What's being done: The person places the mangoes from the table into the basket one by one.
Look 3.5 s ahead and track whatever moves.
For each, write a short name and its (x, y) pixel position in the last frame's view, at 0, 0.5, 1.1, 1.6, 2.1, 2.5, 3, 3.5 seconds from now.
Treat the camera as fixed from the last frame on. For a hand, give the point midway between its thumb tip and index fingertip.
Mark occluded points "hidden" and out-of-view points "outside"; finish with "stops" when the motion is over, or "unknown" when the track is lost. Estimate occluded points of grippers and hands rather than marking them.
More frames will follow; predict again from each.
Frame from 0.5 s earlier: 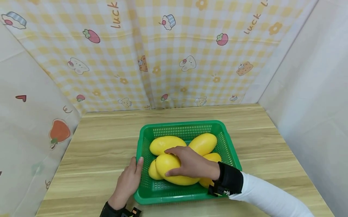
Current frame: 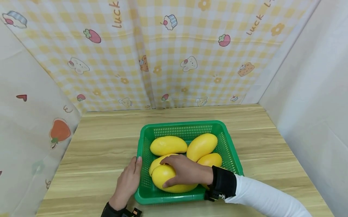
yellow mango: (174, 179) (169, 182) (171, 181) (175, 181) (175, 180) (175, 179) (171, 180) (167, 180)
right hand: (159, 176) (155, 182) (156, 182) (159, 183) (161, 183) (156, 176) (152, 174) (150, 173)

